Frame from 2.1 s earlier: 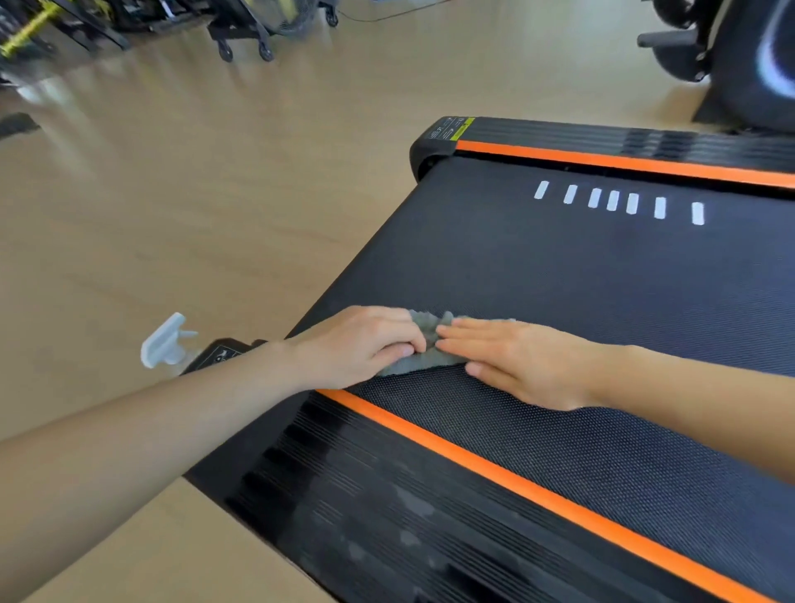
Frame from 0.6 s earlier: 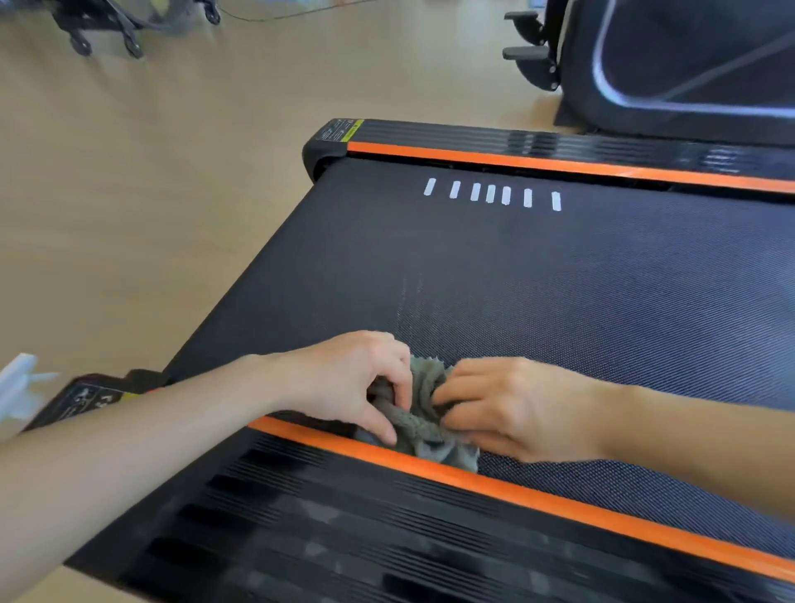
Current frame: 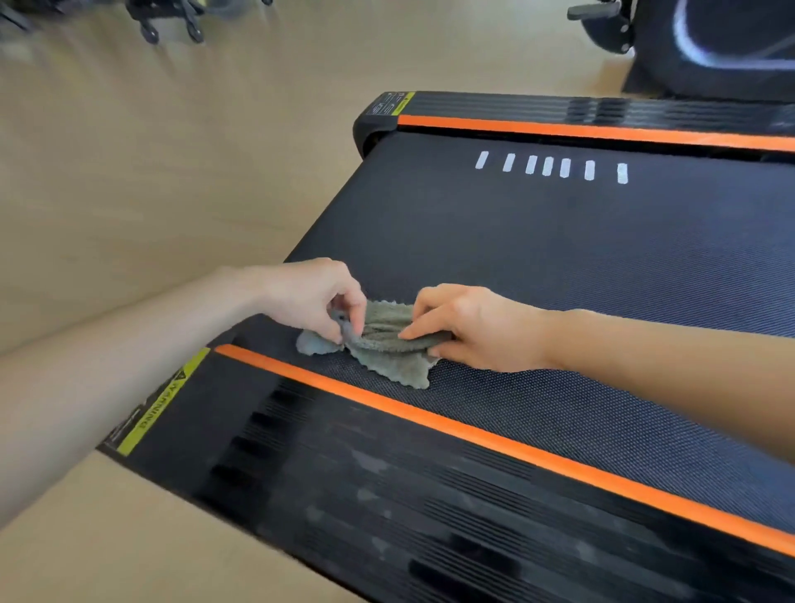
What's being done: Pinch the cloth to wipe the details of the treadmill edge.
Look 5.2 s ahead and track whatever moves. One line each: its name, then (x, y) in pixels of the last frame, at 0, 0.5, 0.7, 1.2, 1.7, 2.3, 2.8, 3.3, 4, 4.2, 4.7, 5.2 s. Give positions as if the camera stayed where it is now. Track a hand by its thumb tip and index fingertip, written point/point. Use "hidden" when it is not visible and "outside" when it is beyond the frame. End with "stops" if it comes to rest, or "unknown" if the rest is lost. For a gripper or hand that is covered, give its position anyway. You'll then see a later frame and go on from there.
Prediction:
gray-green cleaning cloth: (383, 338) (465, 389) (468, 391) (456, 390) (436, 377) (631, 437) (573, 429) (689, 460) outside (725, 438) (601, 334) (593, 235)
left hand: (341, 342)/(357, 337) (423, 403)/(439, 405) (436, 389)/(448, 386) (428, 412)/(438, 399) (416, 385)/(430, 370) (601, 444)/(611, 430) (539, 440)/(562, 433) (642, 454)/(661, 451) outside (675, 402)/(695, 408) (586, 342)/(568, 323) (563, 254)/(562, 263)
right hand: (437, 353)/(404, 338) (523, 427)/(492, 428) (515, 430)/(506, 420) (492, 423)/(468, 417) (482, 385)/(447, 378) (692, 461)/(672, 467) (620, 455)/(579, 455) (732, 464)/(701, 476) outside (774, 420)/(731, 428) (612, 357)/(606, 335) (559, 279)/(569, 229)

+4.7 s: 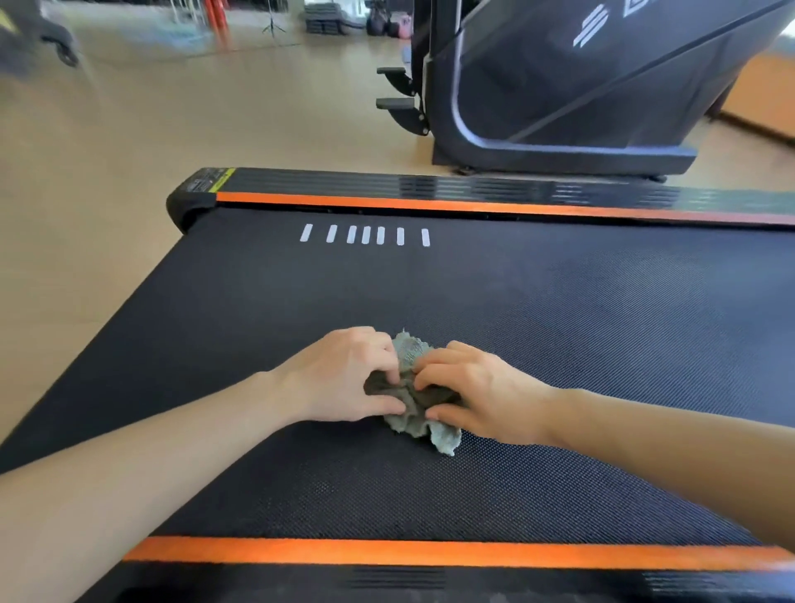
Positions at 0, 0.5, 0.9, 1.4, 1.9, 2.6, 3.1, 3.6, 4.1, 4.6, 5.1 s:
gray-green cleaning cloth: (416, 393) (402, 298) (391, 249) (354, 227) (283, 256) (234, 221) (269, 236) (272, 221) (272, 278) (225, 354) (189, 349)
left hand: (403, 404)/(389, 388) (377, 321)/(383, 326) (384, 258)/(374, 248) (347, 233)/(342, 222) (267, 261)/(253, 276) (224, 221)/(218, 213) (261, 239)/(267, 224) (263, 223)/(262, 208) (258, 293)/(263, 282) (207, 378)/(211, 390) (37, 364)/(65, 359)
right hand: (428, 412)/(422, 392) (381, 343)/(385, 293) (391, 262)/(397, 239) (356, 238)/(354, 220) (279, 278)/(272, 256) (235, 225)/(241, 212) (270, 251)/(282, 239) (276, 230)/(280, 214) (273, 305)/(268, 276) (239, 388)/(213, 347) (172, 392)/(147, 370)

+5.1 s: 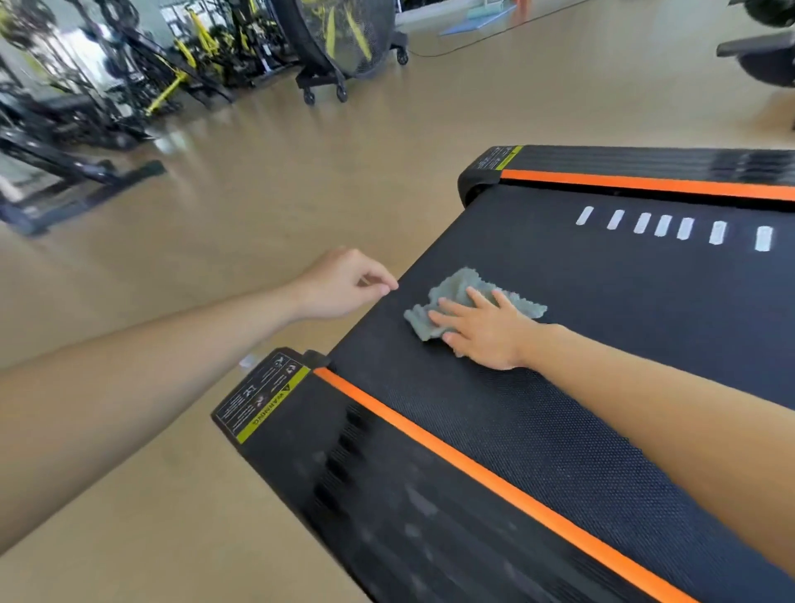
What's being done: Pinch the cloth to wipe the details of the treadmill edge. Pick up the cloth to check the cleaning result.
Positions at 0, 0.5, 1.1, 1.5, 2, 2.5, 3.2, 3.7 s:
gray-green cleaning cloth: (465, 303) (372, 329) (234, 386) (311, 368) (376, 326) (395, 306) (360, 314) (213, 304)
left hand: (385, 287)/(396, 289) (313, 284)/(325, 284) (255, 304)/(269, 301) (296, 318)/(310, 313) (357, 345)/(367, 336) (375, 300)/(377, 301) (332, 308)/(328, 318) (187, 286)/(196, 281)
right hand: (447, 333)/(432, 311) (368, 339)/(378, 364) (220, 418)/(205, 411) (338, 367)/(323, 376) (390, 349)/(359, 345) (409, 294)/(404, 300) (384, 335)/(386, 328) (249, 279)/(239, 277)

